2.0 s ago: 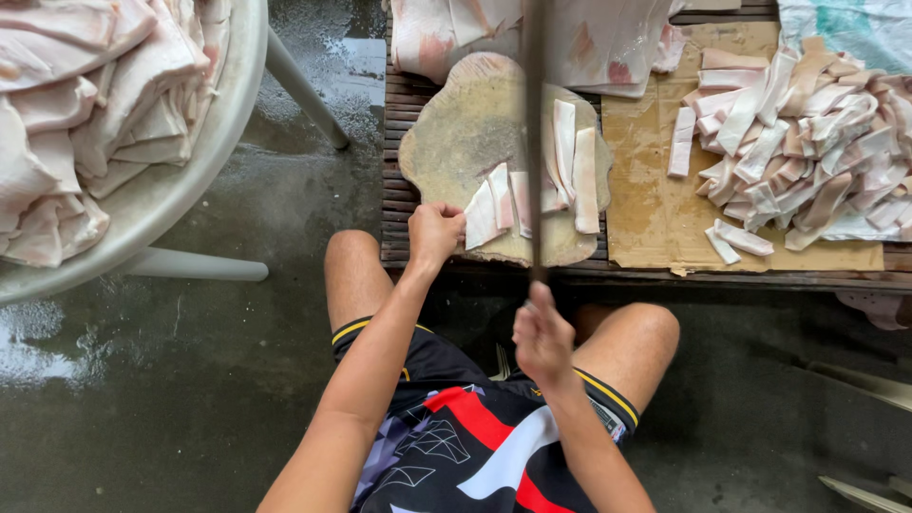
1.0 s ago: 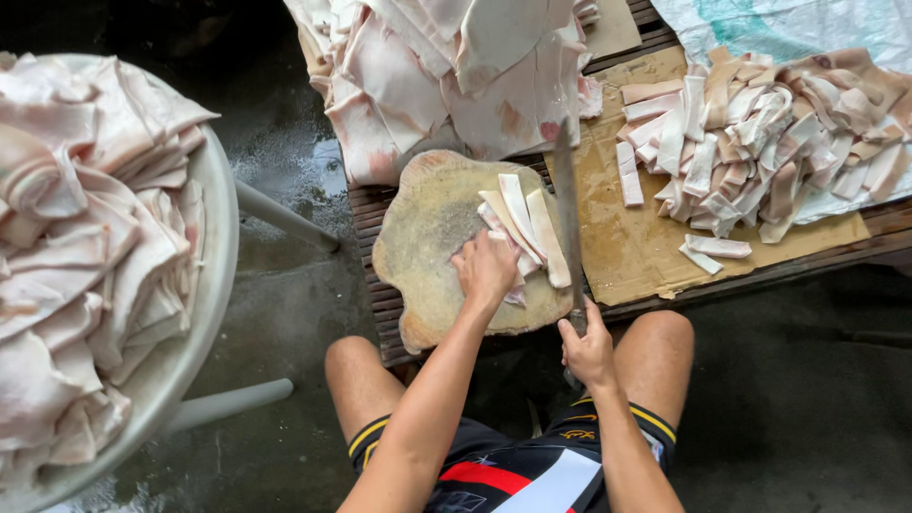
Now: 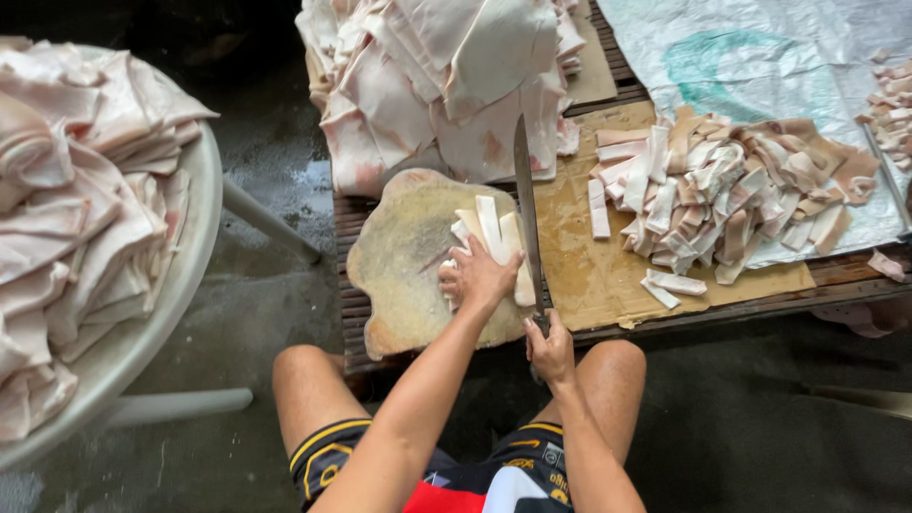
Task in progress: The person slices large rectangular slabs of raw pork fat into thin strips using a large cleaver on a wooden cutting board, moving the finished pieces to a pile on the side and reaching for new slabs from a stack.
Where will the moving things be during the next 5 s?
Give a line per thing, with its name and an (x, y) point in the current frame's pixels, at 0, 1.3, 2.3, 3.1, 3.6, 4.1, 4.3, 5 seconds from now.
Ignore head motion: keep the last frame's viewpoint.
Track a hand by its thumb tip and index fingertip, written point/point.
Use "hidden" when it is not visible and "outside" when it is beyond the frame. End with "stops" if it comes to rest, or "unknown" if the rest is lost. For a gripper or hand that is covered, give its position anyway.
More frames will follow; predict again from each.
long cleaver knife: (530, 242) (717, 187) (532, 123) (518, 223) (520, 306) (526, 300) (524, 296) (494, 276)
bunch of pinkish pork fat strips: (492, 249) (695, 150) hidden hidden hidden hidden hidden hidden
white irregular pork fat slab: (499, 54) (499, 54) (517, 64) (474, 253) (467, 284) (445, 266) (435, 294) (433, 293)
left hand: (521, 263)/(468, 238) (710, 176)/(682, 139) (493, 75)/(466, 57) (464, 245)/(463, 236) (460, 236)/(447, 245) (415, 291)/(409, 268) (351, 304)/(386, 293) (388, 319)/(393, 301)
right hand: (527, 320)/(530, 325) (671, 257)/(670, 263) (534, 191)/(541, 194) (524, 300)/(528, 306) (525, 363)/(521, 372) (535, 354)/(522, 350) (528, 354)/(539, 325) (499, 359)/(506, 325)

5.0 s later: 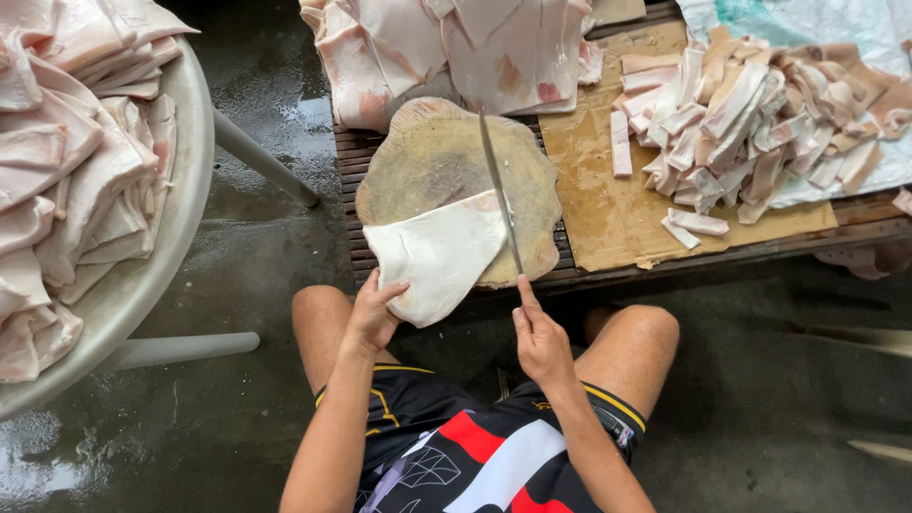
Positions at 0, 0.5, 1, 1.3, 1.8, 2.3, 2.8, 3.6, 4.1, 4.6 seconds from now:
long cleaver knife: (507, 228) (544, 166) (506, 220) (492, 219) (576, 178) (498, 236) (472, 232) (477, 236) (497, 219) (468, 234)
left hand: (399, 279)/(402, 262) (397, 256)/(399, 247) (394, 265)/(396, 253) (408, 257)/(411, 246) (407, 258)/(406, 245) (409, 251)/(410, 237) (408, 250)/(408, 241) (420, 244)/(418, 228) stops
right hand: (516, 312)/(522, 277) (549, 320)/(567, 279) (523, 316)/(527, 285) (507, 314)/(511, 281) (549, 335)/(578, 305) (517, 305)/(521, 274) (494, 310)/(495, 275) (495, 302)/(497, 269) (515, 295)/(518, 260) (484, 308)/(484, 274)

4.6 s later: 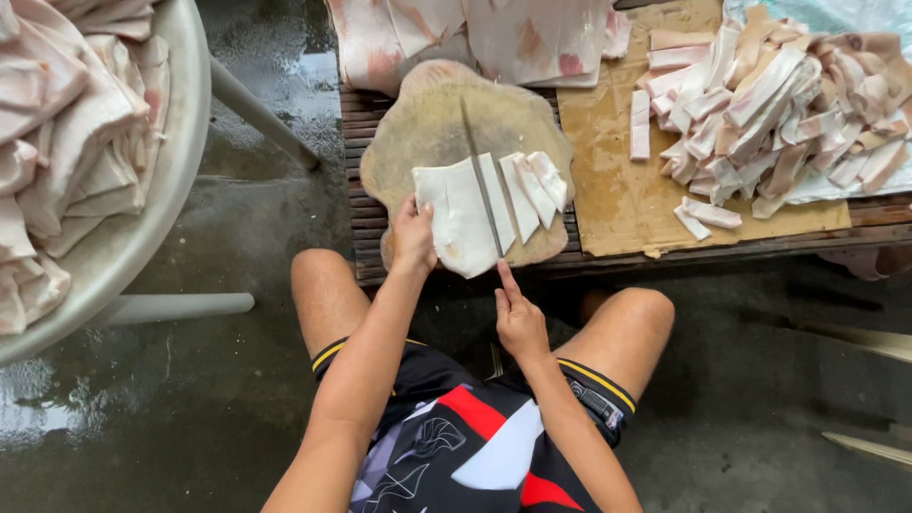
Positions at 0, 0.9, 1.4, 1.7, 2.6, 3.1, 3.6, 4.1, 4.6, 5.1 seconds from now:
long cleaver knife: (489, 211) (481, 173) (522, 197) (499, 203) (494, 221) (512, 198) (494, 206) (482, 193) (509, 207) (506, 211)
white irregular pork fat slab: (460, 214) (493, 249) (463, 209) (459, 216) (465, 228) (458, 216) (461, 214) (460, 221) (457, 216) (464, 218)
left hand: (433, 208)/(433, 193) (455, 236)/(443, 220) (429, 220)/(442, 190) (421, 214)/(431, 187) (414, 225)/(413, 214) (414, 220)/(411, 213) (416, 225)/(413, 215) (420, 226)/(419, 217) (428, 214)/(430, 205) (452, 198)/(446, 201)
right hand: (496, 289)/(501, 255) (497, 294)/(494, 283) (531, 278)/(542, 246) (511, 294)/(522, 260) (505, 293)/(508, 261) (517, 287)/(528, 251) (509, 294)/(515, 260) (495, 299)/(498, 267) (519, 278)/(529, 246) (512, 283)/(524, 249)

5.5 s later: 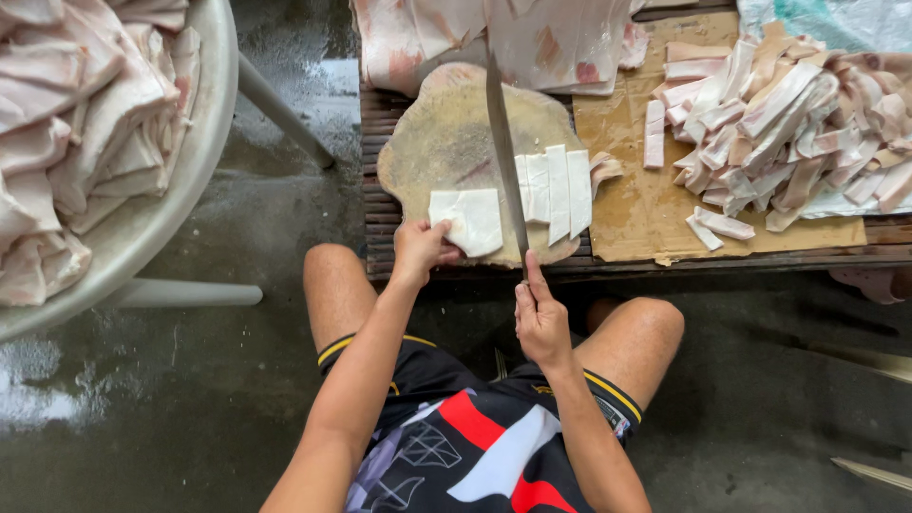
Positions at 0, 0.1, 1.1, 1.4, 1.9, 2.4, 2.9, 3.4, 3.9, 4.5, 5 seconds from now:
long cleaver knife: (512, 185) (516, 172) (506, 203) (535, 163) (480, 214) (469, 178) (528, 184) (637, 206) (593, 208) (554, 206) (547, 201)
white irregular pork fat slab: (469, 221) (473, 215) (478, 214) (472, 212) (472, 221) (477, 216) (522, 203) (539, 187) (520, 184) (502, 192) (494, 195)
left hand: (446, 219)/(450, 229) (455, 218)/(459, 226) (455, 212)/(456, 214) (447, 214)/(446, 215) (447, 218)/(448, 225) (440, 224)/(444, 230) (489, 187)/(467, 179) (601, 204)/(554, 143) (517, 194)/(492, 147) (523, 216)/(498, 171) (509, 202)/(500, 174)
right hand: (518, 289)/(529, 250) (520, 291)/(535, 248) (516, 288)/(525, 254) (521, 313)/(544, 280) (497, 285)/(503, 253) (488, 300)/(494, 265) (530, 288)/(546, 253) (593, 277)/(635, 247) (566, 279)/(599, 242) (539, 280)/(565, 240) (539, 283)/(560, 244)

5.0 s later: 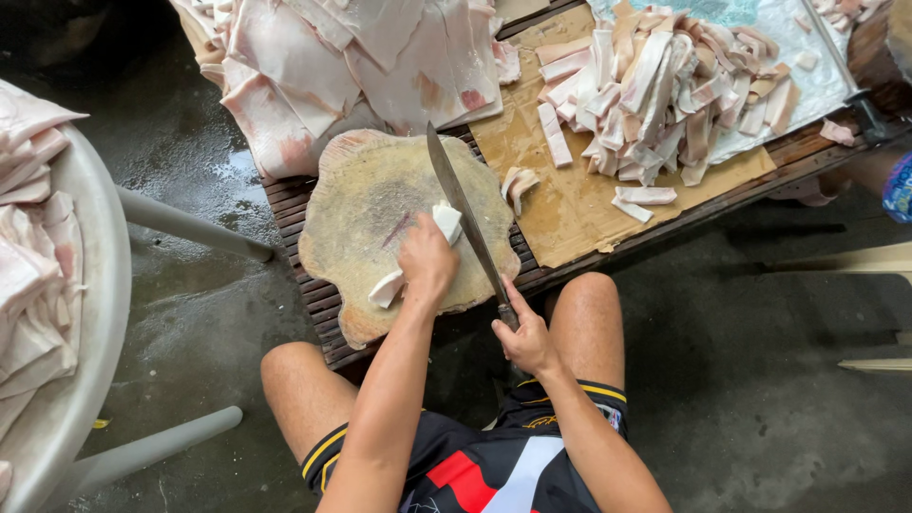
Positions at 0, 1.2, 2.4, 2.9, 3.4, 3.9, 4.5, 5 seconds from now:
long cleaver knife: (476, 239) (704, 109) (563, 184) (516, 246) (502, 235) (504, 234) (486, 248) (406, 268)
white irregular pork fat slab: (425, 249) (677, 61) hidden hidden hidden hidden hidden hidden
rectangular pork fat slab: hidden outside outside outside outside outside (413, 262) (396, 261)
left hand: (442, 250)/(424, 226) (695, 71)/(672, 35) outside outside outside outside/(373, 6) (354, 289)/(357, 272) (344, 276)/(331, 255)
right hand: (496, 323)/(504, 276) (666, 166)/(707, 136) (552, 274)/(569, 235) (518, 319)/(529, 278) (505, 304)/(516, 271) (509, 304)/(516, 268) (499, 326)/(505, 287) (458, 342)/(447, 311)

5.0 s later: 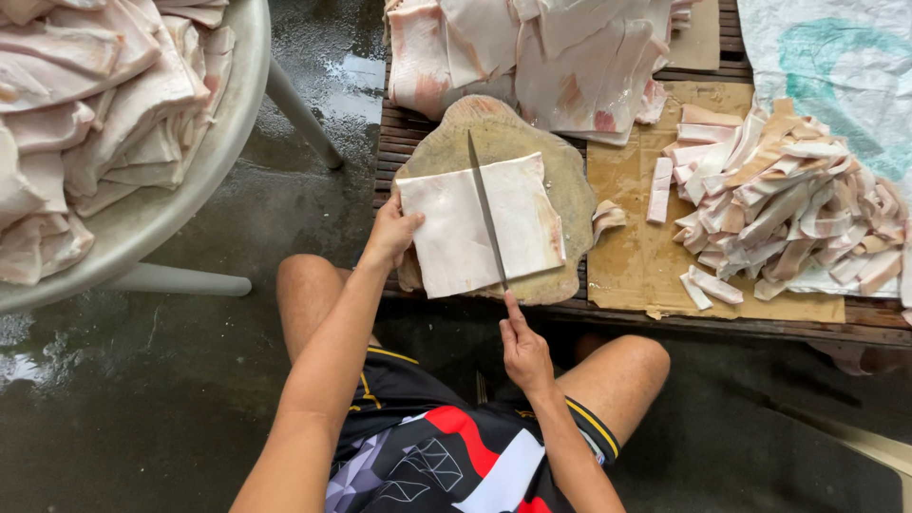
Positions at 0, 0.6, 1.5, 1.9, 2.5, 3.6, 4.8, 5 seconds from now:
long cleaver knife: (492, 235) (509, 230) (498, 224) (502, 222) (541, 259) (521, 244) (536, 202) (685, 215)
rectangular pork fat slab: (479, 225) (482, 226) (484, 224) (467, 240) (485, 228) (471, 249) (471, 245) (474, 241)
left hand: (425, 216)/(421, 192) (422, 219)/(418, 193) (459, 215)/(468, 181) (450, 225)/(458, 209) (444, 210)/(445, 195) (427, 238)/(427, 226) (434, 225)/(432, 209) (434, 226)/(432, 211)
right hand: (504, 321)/(509, 289) (518, 321)/(525, 289) (508, 316)/(514, 282) (510, 314)/(518, 281) (547, 319)/(564, 286) (524, 337)/(534, 306) (541, 332)/(559, 293) (566, 356)/(610, 344)

